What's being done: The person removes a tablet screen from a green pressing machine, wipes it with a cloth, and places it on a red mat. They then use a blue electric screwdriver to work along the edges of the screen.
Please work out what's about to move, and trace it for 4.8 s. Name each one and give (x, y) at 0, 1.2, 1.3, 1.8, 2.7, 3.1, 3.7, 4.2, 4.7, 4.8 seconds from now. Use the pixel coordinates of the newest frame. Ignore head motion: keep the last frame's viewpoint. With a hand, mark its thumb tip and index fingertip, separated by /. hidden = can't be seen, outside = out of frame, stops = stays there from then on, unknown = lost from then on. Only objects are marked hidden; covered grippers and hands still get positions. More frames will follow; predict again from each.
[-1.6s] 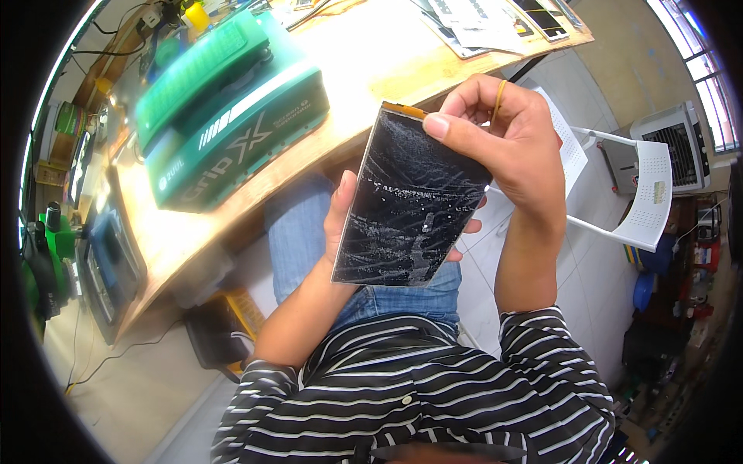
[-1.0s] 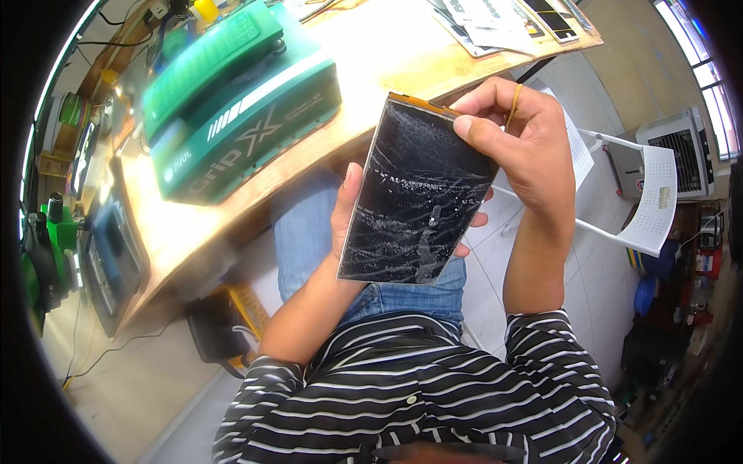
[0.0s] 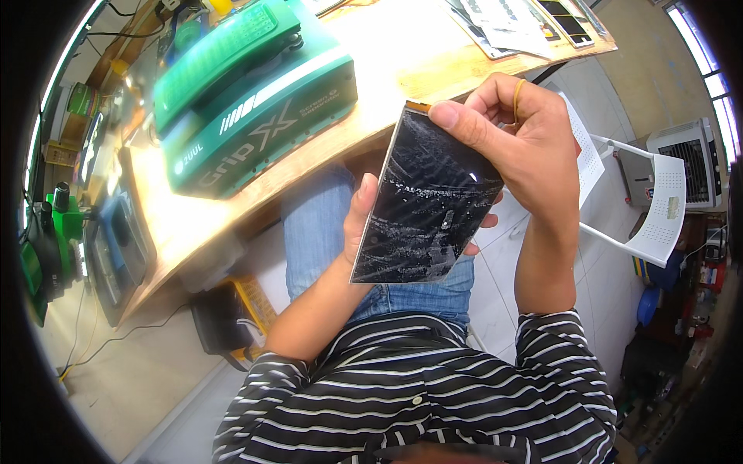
black tablet screen: (427, 197) (420, 193) (419, 193) (422, 187) (428, 182) (439, 142) (444, 150) (450, 150) (454, 147) (455, 147)
left hand: (350, 160)/(463, 149) (332, 155)/(454, 146) (332, 155)/(455, 146) (337, 145)/(453, 138) (351, 125)/(464, 119) (352, 107)/(455, 87) (369, 107)/(450, 95) (369, 105)/(456, 93) (378, 99)/(466, 80) (380, 98)/(466, 82)
right hand: (444, 116)/(462, 117) (459, 121)/(464, 121) (460, 121)/(464, 121) (464, 102)/(478, 120) (486, 92)/(479, 108) (469, 103)/(503, 63) (473, 127)/(489, 74) (474, 139)/(499, 75) (481, 132)/(509, 80) (481, 130)/(511, 80)

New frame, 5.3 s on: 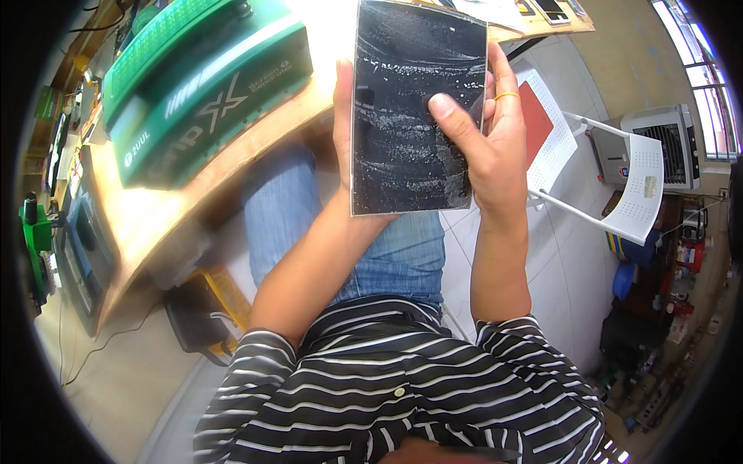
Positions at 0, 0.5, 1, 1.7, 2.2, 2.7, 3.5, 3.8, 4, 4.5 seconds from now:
black tablet screen: (417, 110) (411, 114) (411, 110) (409, 110) (415, 110) (413, 109) (405, 13) (395, 11) (386, 7) (386, 7)
left hand: (330, 64)/(430, 47) (324, 66)/(432, 47) (315, 65)/(439, 42) (326, 62)/(438, 50) (326, 62)/(450, 50) (324, 69)/(441, 50) (365, 83)/(419, 105) (119, 168)/(136, 170) (126, 130)/(145, 136) (131, 123)/(146, 128)
right hand: (440, 102)/(482, 51) (446, 112)/(490, 49) (438, 127)/(481, 48) (440, 130)/(479, 50) (436, 144)/(485, 59) (434, 145)/(481, 63) (474, 44)/(458, 31) (455, 36)/(455, 38) (422, 26)/(418, 33) (330, 10)/(314, 46)

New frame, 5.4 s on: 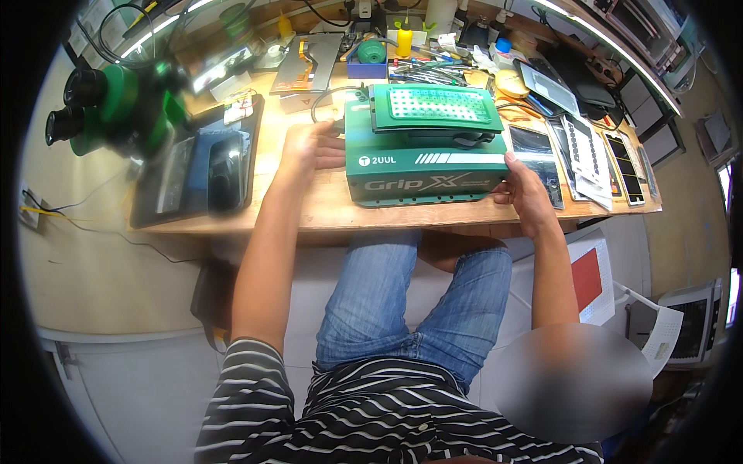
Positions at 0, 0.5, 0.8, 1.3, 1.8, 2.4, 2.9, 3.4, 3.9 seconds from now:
left hand: (332, 119)/(338, 134) (314, 119)/(322, 129) (321, 121)/(329, 130) (328, 120)/(338, 133) (327, 116)/(333, 133) (326, 116)/(331, 131) (326, 126)/(331, 135) (322, 115)/(323, 129) (320, 116)/(325, 129)

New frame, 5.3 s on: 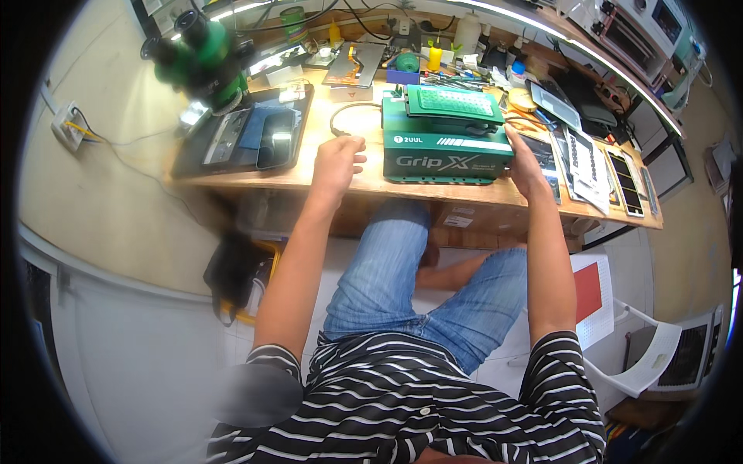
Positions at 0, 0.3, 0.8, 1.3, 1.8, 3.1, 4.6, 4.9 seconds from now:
green 2UUL pressing machine: (446, 135) (443, 140) (452, 166) outside outside hidden hidden outside
black power cord: (334, 116) (334, 116) (334, 116) (334, 116) (334, 116) (416, 148) (370, 83) hidden
left hand: (358, 137)/(365, 143) (362, 126)/(374, 135) (363, 115)/(381, 148) outside outside (339, 155)/(332, 138) (395, 44)/(390, 44) (454, 32)/(430, 41)
right hand: (507, 128)/(490, 136) (501, 139)/(486, 147) (518, 192)/(499, 180) outside/(495, 27) outside (534, 129)/(528, 134) (448, 68)/(455, 58) (436, 76)/(435, 73)

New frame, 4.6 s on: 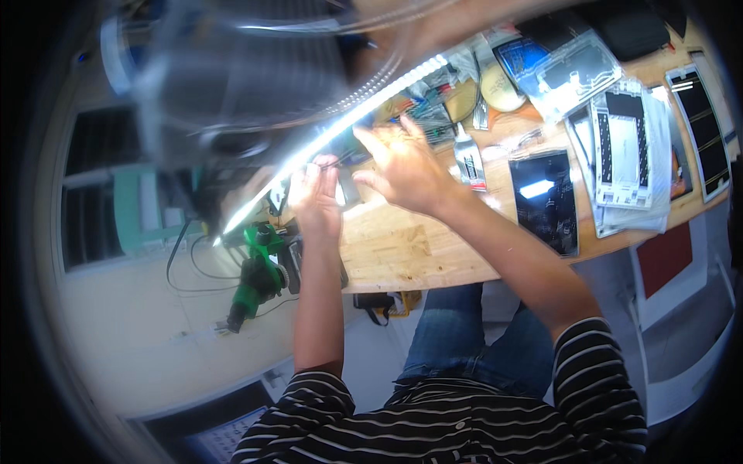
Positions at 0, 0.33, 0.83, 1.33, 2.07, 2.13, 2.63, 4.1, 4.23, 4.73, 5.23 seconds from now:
green 2UUL pressing machine: hidden (218, 110) (218, 110) (218, 110) (218, 110) (218, 110) (218, 110) (370, 227) (407, 241) hidden hidden
black power cord: (339, 160) hidden hidden hidden outside outside (227, 1) (186, 94) (198, 90) (241, 78) (274, 65)
left hand: (307, 168)/(307, 161) (295, 278)/(301, 254) (191, 34)/(202, 22) (286, 22)/(305, 5) outside (217, 1)/(216, 4) (224, 16)/(225, 28) (210, 104)/(220, 100) (228, 107)/(237, 103) (273, 106)/(283, 100) (302, 100)/(315, 101)
right hand: (362, 164)/(367, 122) (380, 121)/(378, 112) (440, 96)/(444, 88) (442, 92)/(448, 86) (444, 109)/(451, 102) (438, 127)/(445, 120) (256, 204)/(286, 175) (445, 328)/(452, 294) (482, 341)/(482, 310) unknown

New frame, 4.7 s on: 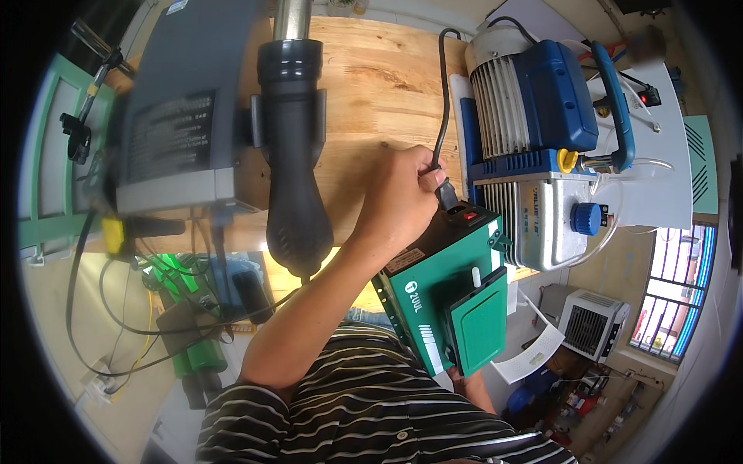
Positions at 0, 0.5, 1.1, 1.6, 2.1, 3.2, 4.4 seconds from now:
green 2UUL pressing machine: hidden hidden (434, 287) (461, 274) (417, 150) hidden hidden
black power cord: (443, 128) (452, 136) (454, 133) (456, 115) (456, 115) hidden hidden
red rubber mat: (500, 298) (500, 298) (500, 298) (500, 298) (500, 298) (481, 283) (470, 260)
left hand: (436, 174)/(436, 170) (445, 181)/(443, 184) (443, 181)/(439, 183) (484, 237)/(461, 161) (319, 186)/(282, 126) (371, 341)/(379, 336) (275, 229)/(269, 226)

